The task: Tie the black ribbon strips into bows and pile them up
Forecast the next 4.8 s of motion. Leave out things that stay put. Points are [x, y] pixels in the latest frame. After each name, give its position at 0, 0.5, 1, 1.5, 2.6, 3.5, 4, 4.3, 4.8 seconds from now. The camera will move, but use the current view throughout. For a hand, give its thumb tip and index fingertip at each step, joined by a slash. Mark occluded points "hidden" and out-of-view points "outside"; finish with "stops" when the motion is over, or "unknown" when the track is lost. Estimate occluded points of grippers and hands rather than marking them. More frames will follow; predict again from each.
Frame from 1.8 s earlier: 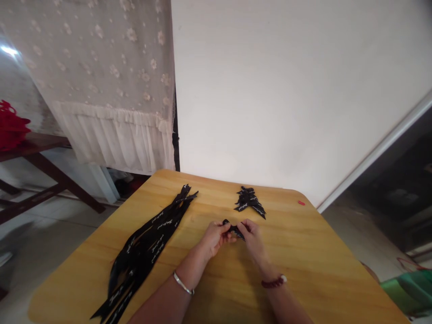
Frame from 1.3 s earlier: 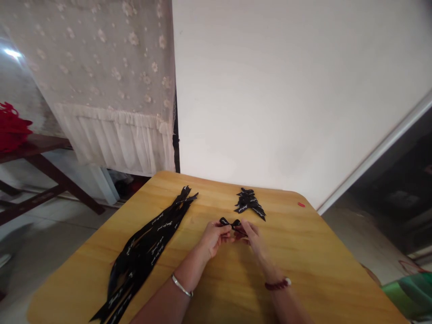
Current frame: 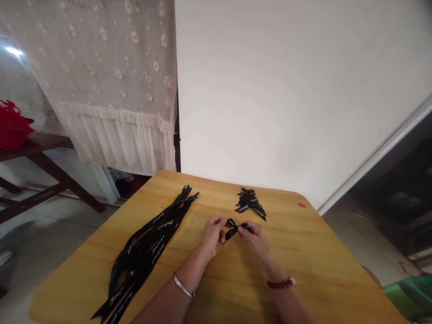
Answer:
black ribbon bow: [236, 228] [237, 220] [235, 224] [237, 227] [234, 224] [230, 222] [235, 230] [235, 235] [237, 237]
left hand: [227, 217]/[227, 222] [234, 222]/[238, 221] [233, 225]/[232, 222] [230, 220]/[228, 221] [236, 227]/[236, 228] [230, 224]/[228, 222] [237, 233]/[236, 231] [242, 243]/[242, 243] [242, 244]/[242, 245]
right hand: [239, 227]/[241, 234] [239, 225]/[235, 223] [243, 223]/[242, 219] [239, 225]/[241, 227] [236, 225]/[237, 228] [237, 227]/[238, 229] [243, 221]/[241, 222] [232, 233]/[231, 230] [234, 230]/[236, 233]

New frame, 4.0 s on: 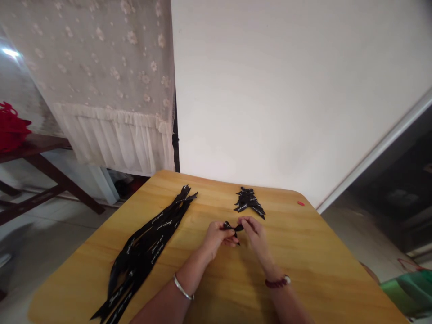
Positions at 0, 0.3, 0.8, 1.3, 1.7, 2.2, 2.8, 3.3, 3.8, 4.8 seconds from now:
black ribbon bow: [234, 229] [234, 234] [236, 236] [231, 225] [232, 227] [233, 227] [235, 226] [228, 221] [231, 223] [235, 227]
left hand: [236, 232]/[235, 230] [241, 242]/[242, 242] [241, 243]/[241, 244] [233, 226]/[230, 225] [234, 227]/[232, 227] [234, 225]/[228, 227] [229, 218]/[231, 224] [229, 221]/[225, 224] [231, 225]/[230, 222] [230, 221]/[232, 226]
right hand: [242, 220]/[240, 221] [231, 232]/[230, 229] [234, 229]/[235, 232] [245, 217]/[238, 223] [236, 224]/[236, 225] [235, 224]/[236, 229] [238, 224]/[238, 226] [234, 227]/[235, 231] [240, 222]/[238, 224] [239, 222]/[241, 229]

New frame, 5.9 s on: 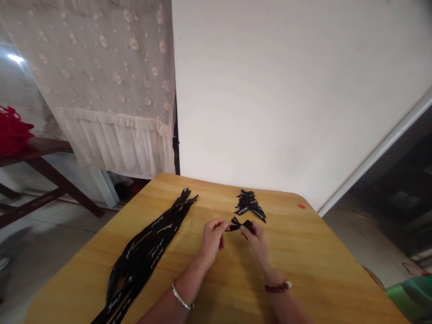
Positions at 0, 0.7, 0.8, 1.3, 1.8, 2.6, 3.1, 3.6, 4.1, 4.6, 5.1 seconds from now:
black ribbon bow: [240, 226] [229, 225] [230, 227] [236, 232] [234, 229] [227, 225] [234, 232] stops
left hand: [228, 222]/[230, 226] [230, 224]/[229, 221] [230, 225]/[229, 221] [235, 230]/[235, 225] [234, 232]/[235, 229] [229, 227]/[229, 226] [233, 230]/[232, 231] [234, 226]/[232, 227] [235, 229]/[234, 229] stops
right hand: [240, 226]/[243, 229] [239, 228]/[236, 228] [245, 224]/[244, 223] [241, 226]/[243, 231] [239, 227]/[240, 230] [236, 233]/[238, 236] [239, 231]/[239, 232] [248, 220]/[243, 227] [238, 228]/[238, 230] stops

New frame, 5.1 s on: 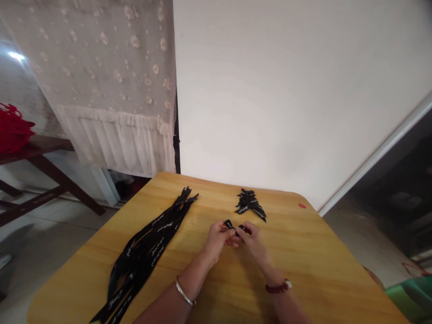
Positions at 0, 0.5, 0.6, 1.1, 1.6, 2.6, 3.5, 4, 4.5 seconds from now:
left hand: [237, 230]/[235, 227] [237, 231]/[236, 230] [237, 230]/[236, 230] [230, 221]/[230, 224] [236, 230]/[233, 229] [232, 226]/[229, 224] [230, 221]/[232, 227] [233, 228]/[231, 227] [234, 228]/[229, 228]
right hand: [236, 227]/[241, 236] [240, 225]/[241, 235] [243, 221]/[242, 232] [237, 226]/[240, 232] [238, 225]/[240, 231] [238, 227]/[236, 231] [237, 225]/[241, 234] [242, 221]/[237, 231] [237, 224]/[242, 236]

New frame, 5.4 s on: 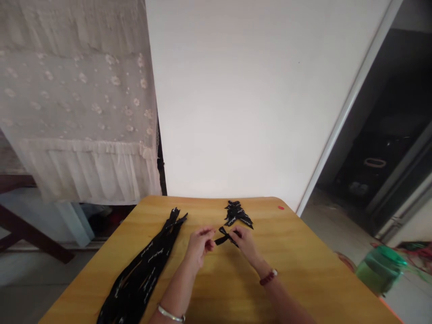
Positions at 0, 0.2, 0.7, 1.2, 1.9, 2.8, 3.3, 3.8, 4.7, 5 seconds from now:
left hand: [216, 233]/[214, 229] [222, 235]/[219, 234] [224, 237]/[222, 236] [221, 233]/[218, 235] [224, 234]/[221, 235] [219, 234]/[217, 232] [222, 236]/[221, 235] [219, 230]/[219, 234] [222, 235]/[222, 236] [223, 236]/[222, 235]

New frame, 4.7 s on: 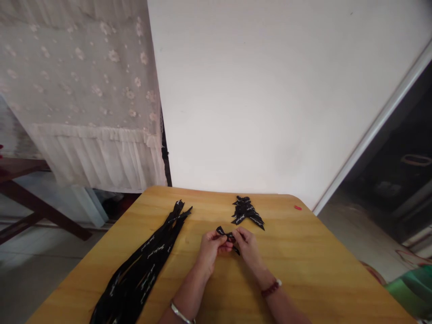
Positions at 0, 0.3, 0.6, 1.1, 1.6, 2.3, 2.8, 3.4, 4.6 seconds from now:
left hand: [228, 236]/[228, 236] [229, 237]/[227, 235] [230, 238]/[224, 234] [223, 230]/[224, 234] [228, 235]/[227, 234] [229, 238]/[225, 232] [220, 228]/[219, 232] [222, 230]/[221, 237] [230, 240]/[229, 238]
right hand: [233, 230]/[236, 242] [233, 231]/[233, 239] [229, 236]/[230, 238] [229, 237]/[228, 237] [239, 227]/[232, 234] [231, 234]/[234, 240] [237, 230]/[236, 233] [230, 238]/[227, 240] [231, 237]/[229, 239]

